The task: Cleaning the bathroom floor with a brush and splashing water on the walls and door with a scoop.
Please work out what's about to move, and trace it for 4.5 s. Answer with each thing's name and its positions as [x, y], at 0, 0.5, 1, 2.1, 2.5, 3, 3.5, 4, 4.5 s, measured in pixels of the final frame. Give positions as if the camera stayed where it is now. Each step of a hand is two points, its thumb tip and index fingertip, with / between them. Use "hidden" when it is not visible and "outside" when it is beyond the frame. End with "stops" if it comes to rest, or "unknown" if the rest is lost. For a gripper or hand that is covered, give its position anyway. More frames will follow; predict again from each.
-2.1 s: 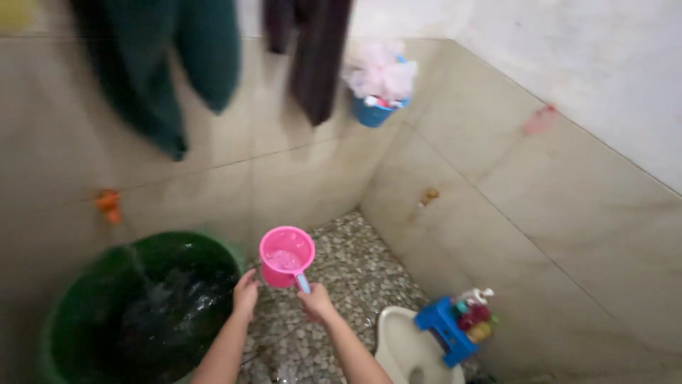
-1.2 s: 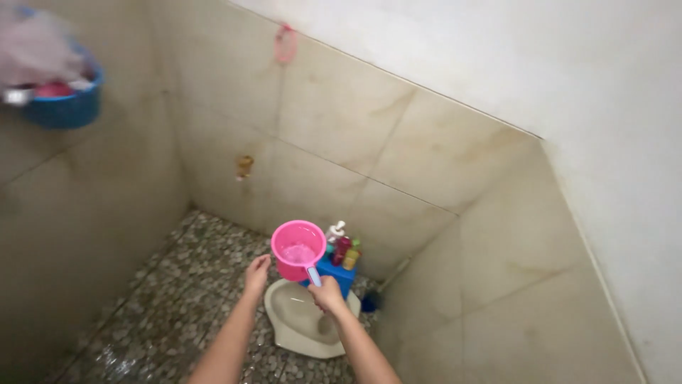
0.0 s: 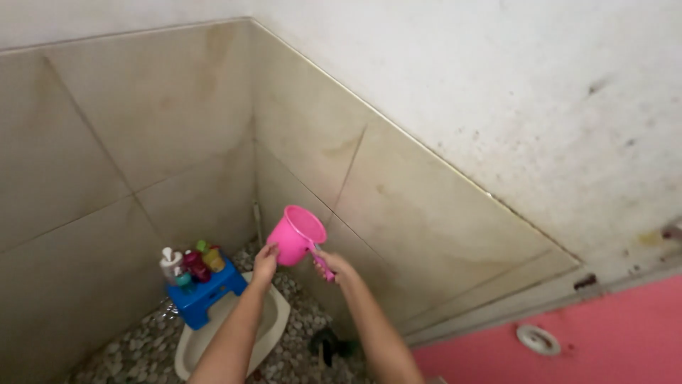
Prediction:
pink plastic water scoop: [295, 236] [327, 246] [357, 253] [472, 359] outside outside outside outside outside
left hand: [279, 247]/[281, 240] [310, 247]/[311, 243] [338, 259]/[337, 254] [438, 317]/[444, 312] [491, 368]/[499, 359] outside outside outside outside
right hand: [312, 248]/[315, 260] [345, 258]/[343, 271] [376, 269]/[373, 280] [469, 368]/[474, 370] outside outside outside outside outside

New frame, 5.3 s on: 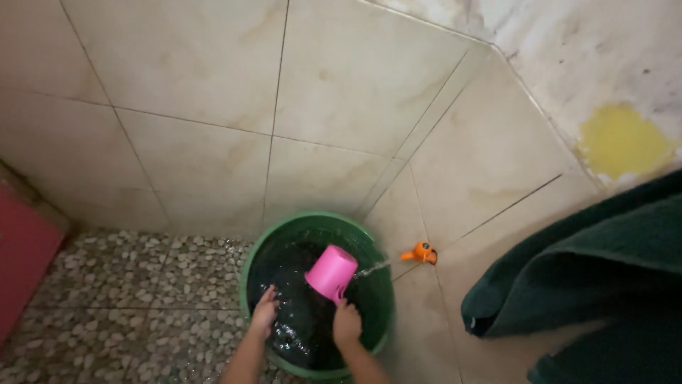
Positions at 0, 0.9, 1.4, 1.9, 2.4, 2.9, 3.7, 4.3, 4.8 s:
pink plastic water scoop: [331, 273] [247, 285] [41, 338] outside outside outside outside outside outside
left hand: [280, 297]/[276, 277] [205, 318]/[199, 292] outside outside outside outside outside outside outside
right hand: [345, 308]/[346, 299] [262, 332]/[262, 325] [106, 371]/[105, 367] outside outside outside outside outside [30, 148]/[29, 133]

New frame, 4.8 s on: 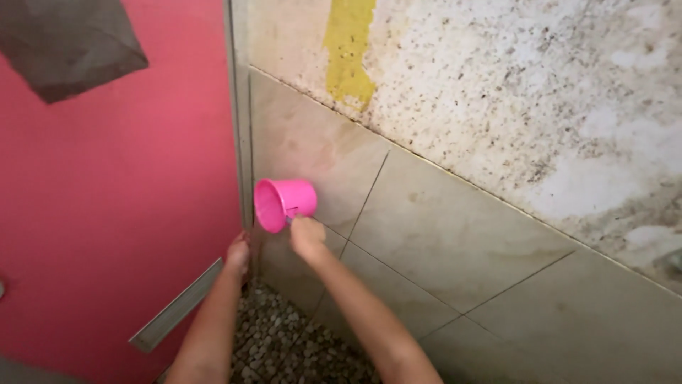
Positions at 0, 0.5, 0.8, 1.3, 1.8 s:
pink plastic water scoop: [285, 204] [250, 221] [224, 244] [240, 249] [300, 271]
left hand: [249, 232]/[252, 220] [234, 248]/[239, 234] [204, 284]/[208, 267] [215, 292]/[222, 281] [249, 319]/[255, 305]
right hand: [295, 238]/[299, 226] [275, 259]/[277, 239] [257, 280]/[256, 265] [276, 286]/[276, 276] [322, 324]/[328, 306]

